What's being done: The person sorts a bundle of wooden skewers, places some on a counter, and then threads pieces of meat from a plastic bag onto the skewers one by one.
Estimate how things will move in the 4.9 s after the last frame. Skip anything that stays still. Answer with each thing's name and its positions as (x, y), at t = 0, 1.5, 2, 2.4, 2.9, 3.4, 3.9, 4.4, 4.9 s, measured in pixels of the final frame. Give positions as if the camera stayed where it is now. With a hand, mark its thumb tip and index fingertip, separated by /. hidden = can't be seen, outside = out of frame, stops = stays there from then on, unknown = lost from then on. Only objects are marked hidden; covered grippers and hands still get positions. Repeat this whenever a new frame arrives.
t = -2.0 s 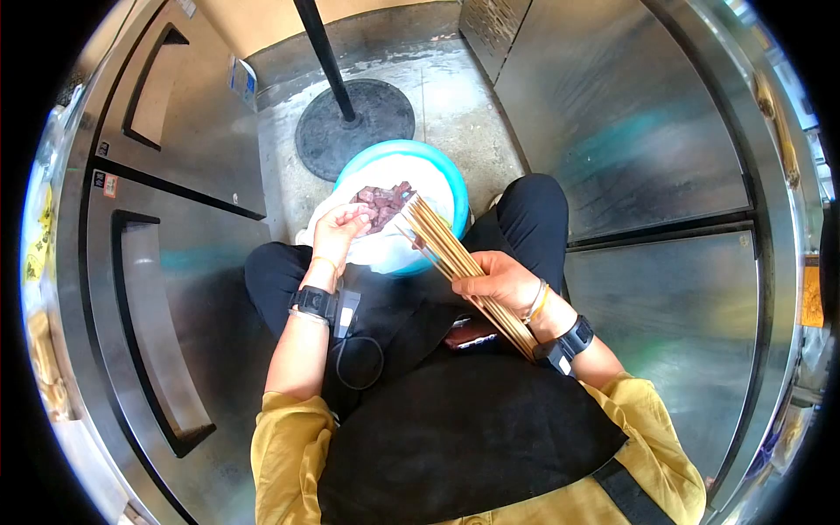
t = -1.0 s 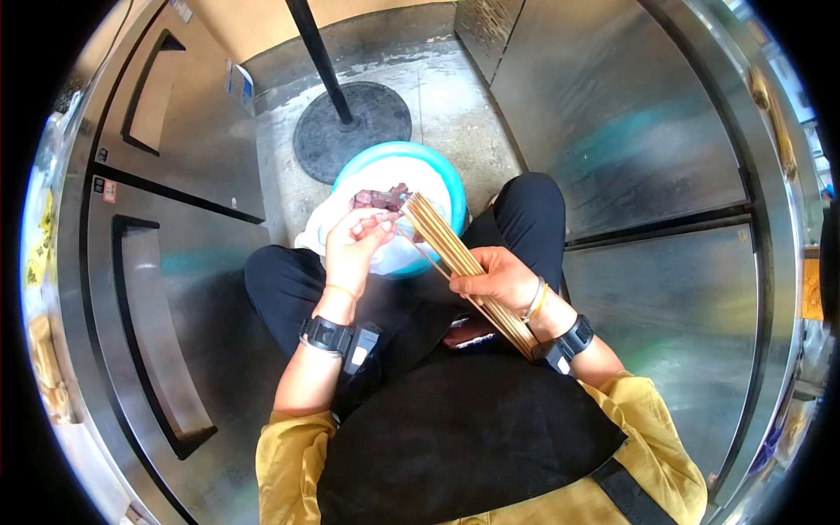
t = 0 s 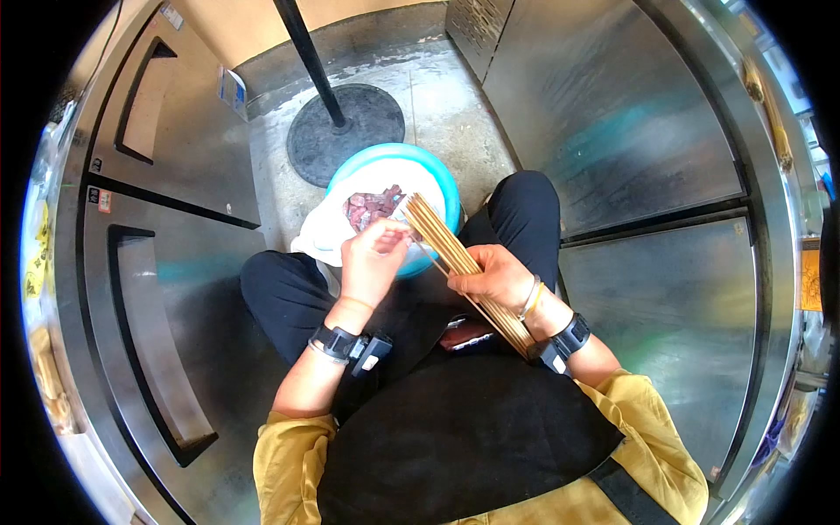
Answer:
piece of raw meat: hidden hidden (368, 216) (380, 218) (386, 221) (394, 227) (412, 238) hidden hidden
left hand: (407, 240)/(406, 230) (378, 222)/(373, 211) (367, 216)/(367, 205) (372, 218)/(373, 207) (380, 228)/(379, 215) (391, 232)/(388, 220) (407, 241)/(407, 229) (369, 214)/(371, 200) (367, 211)/(367, 203)

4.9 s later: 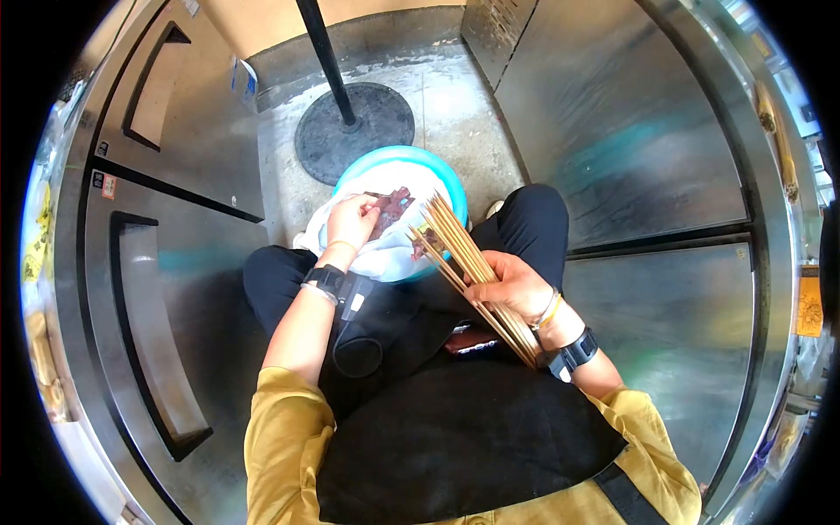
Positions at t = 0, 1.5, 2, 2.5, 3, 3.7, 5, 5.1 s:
piece of raw meat: hidden hidden (366, 192) (379, 212) (388, 218) (419, 241) hidden hidden
left hand: (375, 213)/(375, 205) (358, 189)/(357, 180) (367, 200)/(367, 189) (376, 220)/(376, 205) (386, 226)/(389, 213) (409, 244)/(410, 233) (367, 196)/(361, 197) (366, 192)/(359, 195)

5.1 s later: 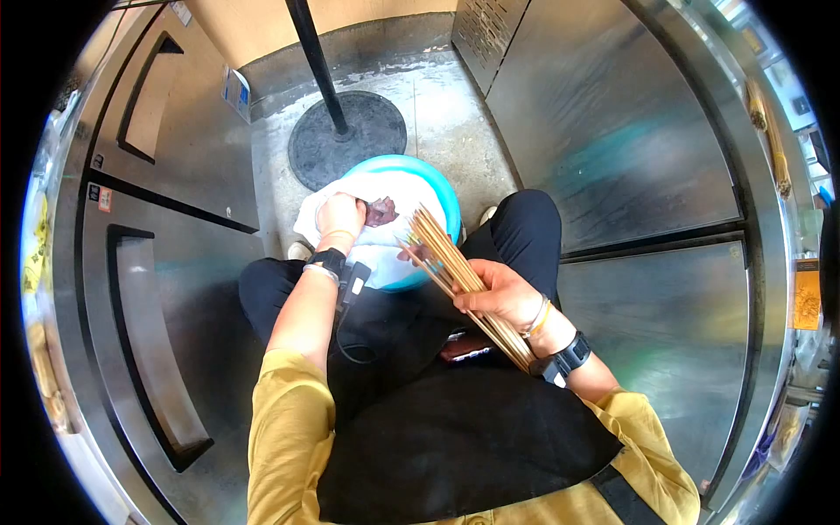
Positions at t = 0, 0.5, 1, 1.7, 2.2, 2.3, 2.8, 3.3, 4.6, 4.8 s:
piece of raw meat: (362, 203) (369, 230) (382, 239) (391, 243) (410, 253) (412, 253) hidden hidden hidden hidden
left hand: (359, 202)/(353, 205) (366, 232)/(373, 223) (380, 244)/(384, 230) (385, 246)/(388, 235) (398, 254)/(401, 244) (401, 253)/(404, 244) (361, 208)/(356, 207) (363, 212)/(356, 207) (415, 247)/(414, 245) (418, 251)/(412, 247)
right hand: (457, 305)/(455, 289) (445, 306)/(447, 290) (446, 307)/(447, 291) (448, 308)/(448, 292) (449, 308)/(449, 290) (450, 308)/(450, 290) (463, 296)/(457, 282) (465, 289)/(462, 277) (462, 296)/(461, 283) (462, 299)/(460, 285)

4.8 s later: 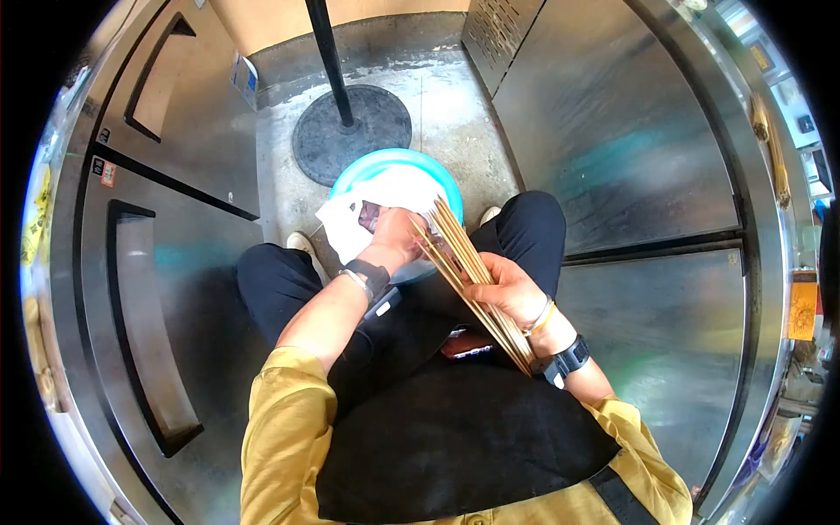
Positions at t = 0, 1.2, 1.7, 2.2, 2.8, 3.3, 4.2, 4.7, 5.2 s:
piece of raw meat: hidden (348, 218) (350, 212) (355, 205) (376, 232) (387, 232) hidden hidden hidden
left hand: (420, 244)/(414, 240) (358, 231)/(359, 213) (356, 215)/(359, 210) (364, 211)/(364, 195) (370, 236)/(372, 224) (382, 238)/(381, 226) (385, 217)/(390, 212) (392, 210)/(393, 201) (387, 203)/(384, 203)
right hand: (464, 291)/(463, 278) (459, 293)/(457, 277) (461, 291)/(459, 275) (461, 294)/(457, 276) (448, 306)/(446, 286) (452, 304)/(451, 283) (471, 296)/(468, 281) (481, 289)/(477, 274) (477, 289)/(473, 272)

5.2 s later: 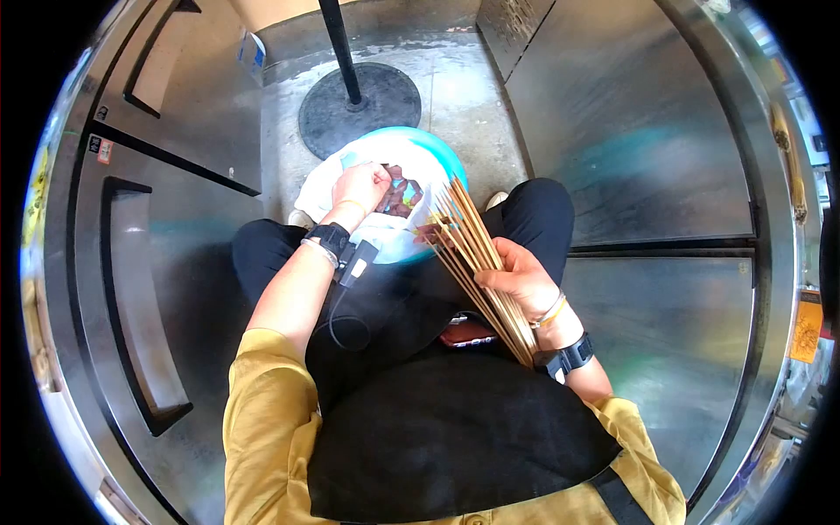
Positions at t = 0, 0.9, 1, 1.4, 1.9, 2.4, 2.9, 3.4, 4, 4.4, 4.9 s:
piece of raw meat: (385, 176) (401, 196) (408, 197) (411, 199) (418, 207) (435, 228) hidden hidden hidden hidden hidden
left hand: (389, 182)/(386, 182) (397, 200)/(397, 194) (403, 201)/(403, 195) (406, 208)/(404, 201) (409, 214)/(411, 204) (432, 220)/(428, 200) (400, 206)/(401, 199) (405, 198)/(406, 192) (378, 186)/(374, 182) (374, 189)/(372, 180) (399, 193)/(397, 174)

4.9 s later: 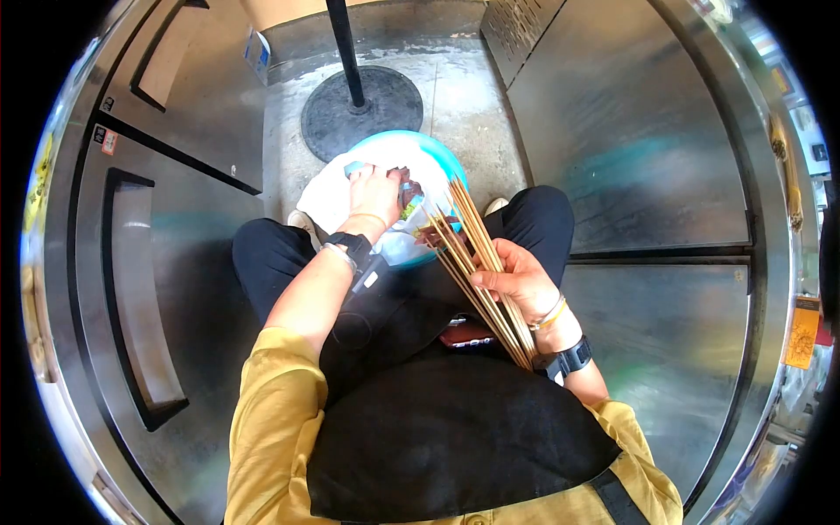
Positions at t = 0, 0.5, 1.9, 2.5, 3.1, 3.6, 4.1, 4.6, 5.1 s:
piece of raw meat: hidden hidden (417, 200) (432, 209) (444, 217) (450, 219) (453, 219) (446, 220) (446, 221)
left hand: (401, 196)/(400, 177) (403, 196)/(403, 179) (411, 208)/(412, 199) (421, 218)/(423, 208) (429, 215)/(432, 202) (398, 203)/(400, 192) (402, 198)/(406, 192) (394, 201)/(398, 190) (407, 210)/(411, 196)

